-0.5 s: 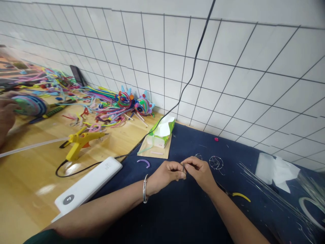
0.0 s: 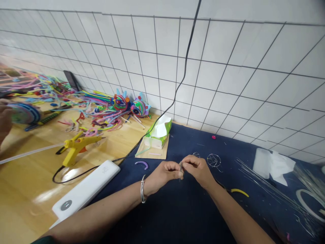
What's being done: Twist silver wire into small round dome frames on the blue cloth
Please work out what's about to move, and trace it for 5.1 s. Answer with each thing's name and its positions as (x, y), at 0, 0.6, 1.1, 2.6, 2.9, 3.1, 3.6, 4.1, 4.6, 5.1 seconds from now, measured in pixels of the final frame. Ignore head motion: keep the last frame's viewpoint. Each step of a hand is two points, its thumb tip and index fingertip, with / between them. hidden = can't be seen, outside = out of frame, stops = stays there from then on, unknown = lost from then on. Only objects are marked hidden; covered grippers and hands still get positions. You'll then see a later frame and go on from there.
small silver wire ring frame: (182, 169) (182, 173) (178, 175) (174, 162) (173, 160) (173, 157) (175, 161) stops
left hand: (183, 174)/(183, 176) (182, 178)/(183, 178) (175, 185)/(179, 181) (173, 165)/(173, 165) (173, 164)/(173, 164) (173, 161)/(173, 161) (175, 163)/(175, 163) (175, 166)/(176, 166) stops
right hand: (186, 164)/(182, 167) (186, 166)/(185, 170) (184, 170)/(183, 175) (178, 175)/(178, 176) (176, 170)/(175, 170) (181, 168)/(180, 169) (179, 165)/(178, 168) (181, 166)/(178, 168) (178, 164)/(175, 165) (177, 163)/(175, 165)

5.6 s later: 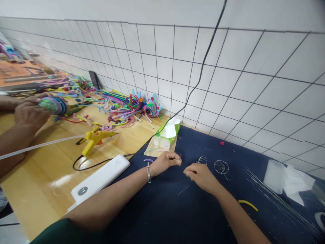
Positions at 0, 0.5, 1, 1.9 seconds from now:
small silver wire ring frame: (181, 159) (186, 168) stops
left hand: (181, 163)/(181, 164) (186, 172)/(185, 174) stops
right hand: (189, 169)/(186, 174) (189, 167)/(186, 166) (190, 167)/(187, 167) (190, 167)/(188, 169)

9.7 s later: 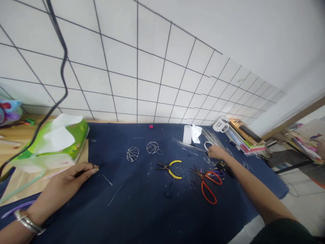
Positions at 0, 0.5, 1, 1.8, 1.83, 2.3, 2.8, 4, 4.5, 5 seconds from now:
short silver wire strand: hidden (211, 154) (189, 153) (168, 155) stops
right hand: (208, 151)/(207, 149) (215, 155)/(215, 155) (196, 157)/(193, 157) (179, 148)/(175, 147) (181, 148)/(177, 146) (218, 159)/(217, 160) (215, 162)/(215, 163) (220, 155)/(216, 151) (194, 153)/(192, 152) (193, 153)/(191, 151)

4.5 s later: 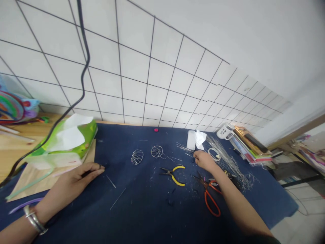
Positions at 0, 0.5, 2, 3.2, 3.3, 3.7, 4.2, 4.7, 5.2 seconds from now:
short silver wire strand: (172, 160) (172, 160) (172, 153) (158, 179) stops
short silver wire strand: (177, 159) (177, 159) (174, 154) (160, 181) stops
right hand: (198, 160)/(196, 158) (196, 160)/(194, 157) (176, 159)/(175, 161) (181, 165)/(184, 165) (181, 165)/(184, 165) (182, 161)/(182, 161) (185, 163)/(184, 163) (203, 161)/(203, 163) (163, 185)/(164, 178)

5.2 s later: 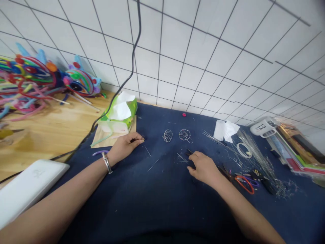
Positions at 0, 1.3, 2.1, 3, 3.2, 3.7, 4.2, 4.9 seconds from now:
short silver wire strand: (183, 162) (180, 168) (182, 166) (182, 171) (179, 175) (167, 173) (176, 174) (168, 149)
right hand: (191, 166)/(191, 161) (183, 172)/(181, 169) (186, 168)/(183, 168) (185, 173)/(182, 173) (183, 176)/(178, 178) (174, 179)/(168, 180) (178, 175)/(177, 177) (170, 149)/(168, 149)

